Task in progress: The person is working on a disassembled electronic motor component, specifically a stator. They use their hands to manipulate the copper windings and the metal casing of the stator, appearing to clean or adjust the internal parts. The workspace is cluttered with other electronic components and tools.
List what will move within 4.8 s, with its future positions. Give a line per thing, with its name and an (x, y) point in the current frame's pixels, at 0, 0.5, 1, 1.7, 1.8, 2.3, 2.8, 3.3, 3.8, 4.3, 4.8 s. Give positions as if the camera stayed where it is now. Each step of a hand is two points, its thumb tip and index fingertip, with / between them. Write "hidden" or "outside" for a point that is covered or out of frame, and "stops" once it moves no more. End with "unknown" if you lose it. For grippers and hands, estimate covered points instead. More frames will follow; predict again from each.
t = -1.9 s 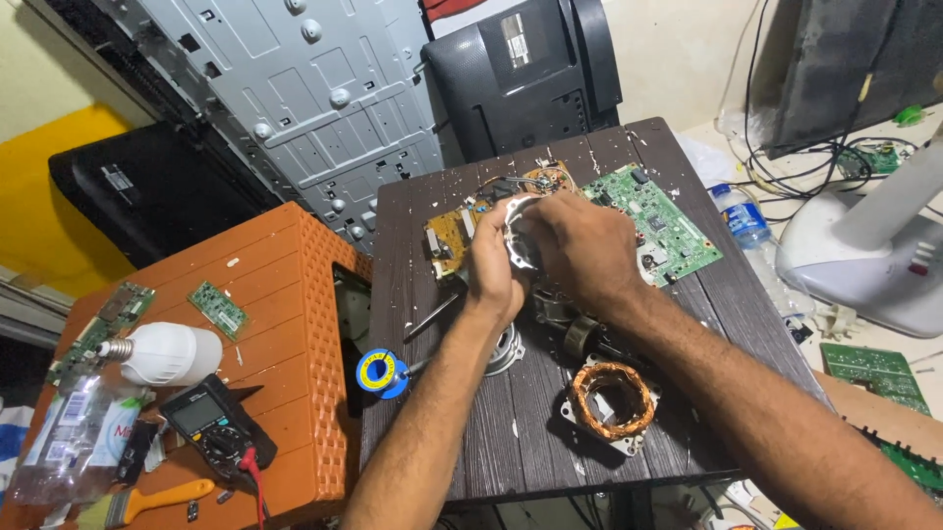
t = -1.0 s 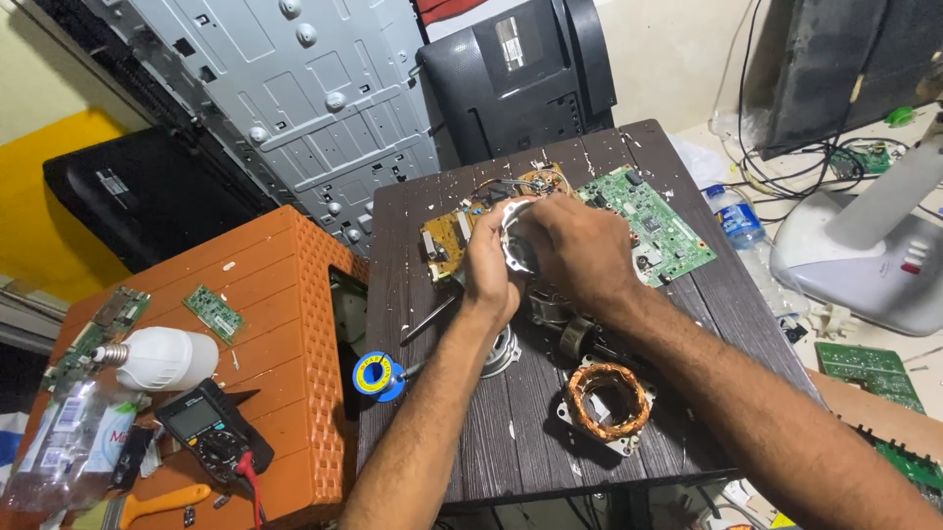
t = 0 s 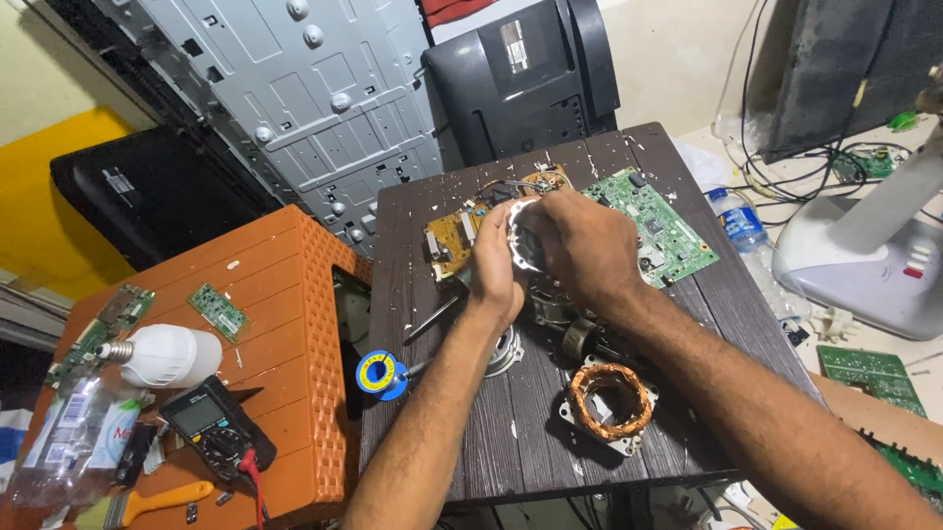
left hand: (501, 209)/(538, 203) (489, 208)/(535, 203) (474, 208)/(524, 205) (465, 206)/(531, 201) (466, 206)/(534, 202) (474, 202)/(541, 203) (468, 200)/(539, 201) (464, 201)/(533, 202) (463, 202)/(536, 202) (460, 200)/(535, 203) (455, 204)/(533, 201)
right hand: (544, 217)/(539, 218) (535, 219)/(538, 226) (529, 235)/(531, 243) (528, 233)/(512, 215) (533, 233)/(517, 215) (548, 216)/(539, 216) (536, 223)/(529, 228) (529, 234)/(526, 240) (525, 237)/(533, 248) (519, 238)/(527, 248) (531, 225)/(527, 223)

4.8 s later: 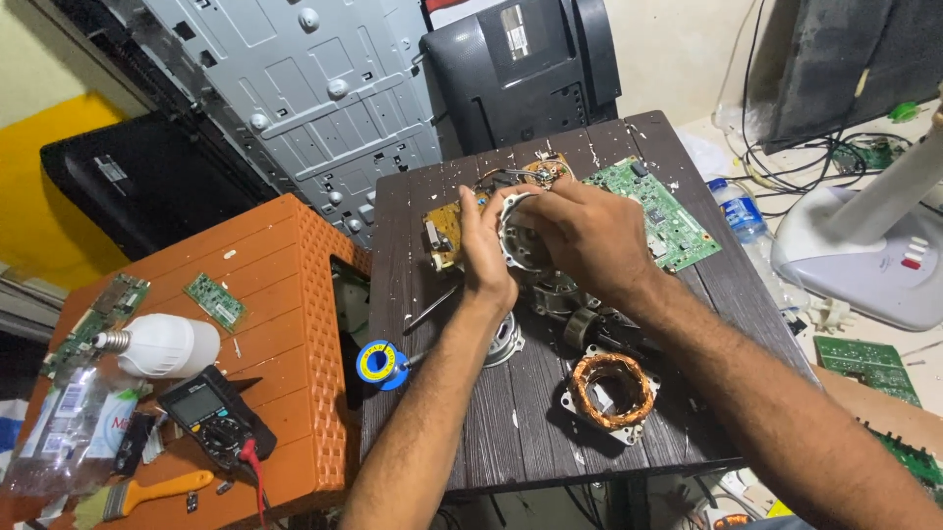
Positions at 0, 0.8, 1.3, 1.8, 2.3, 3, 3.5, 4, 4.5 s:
silver metal motor end housing: (525, 233) (527, 233) (524, 234) (531, 233) (524, 213) (506, 205) (513, 216) stops
small gray piece of sandpaper: hidden hidden hidden hidden (549, 184) (526, 195) (525, 204) hidden hidden
left hand: (456, 193)/(535, 190) (458, 190)/(541, 195) (459, 193)/(540, 194) (457, 196)/(534, 192) (499, 211)/(508, 177) (459, 180)/(514, 188) (481, 180)/(519, 199) stops
right hand: (534, 214)/(529, 212) (536, 212)/(530, 218) (533, 219)/(527, 228) (545, 213)/(532, 205) (567, 190)/(554, 169) (541, 202)/(537, 189) (544, 198)/(538, 205) (533, 212)/(535, 223) (526, 224)/(532, 231)

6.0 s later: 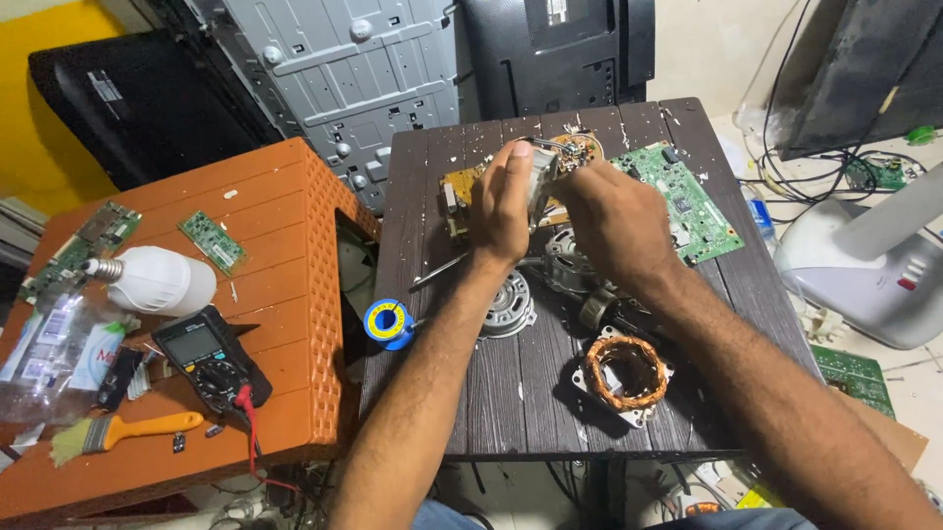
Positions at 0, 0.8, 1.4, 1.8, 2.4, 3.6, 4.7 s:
right hand: (568, 184)/(562, 198) (566, 190)/(560, 202) (560, 192)/(553, 190) (560, 193)/(556, 198) (554, 204)/(551, 203) (558, 199)/(554, 205) (560, 197)/(559, 204)

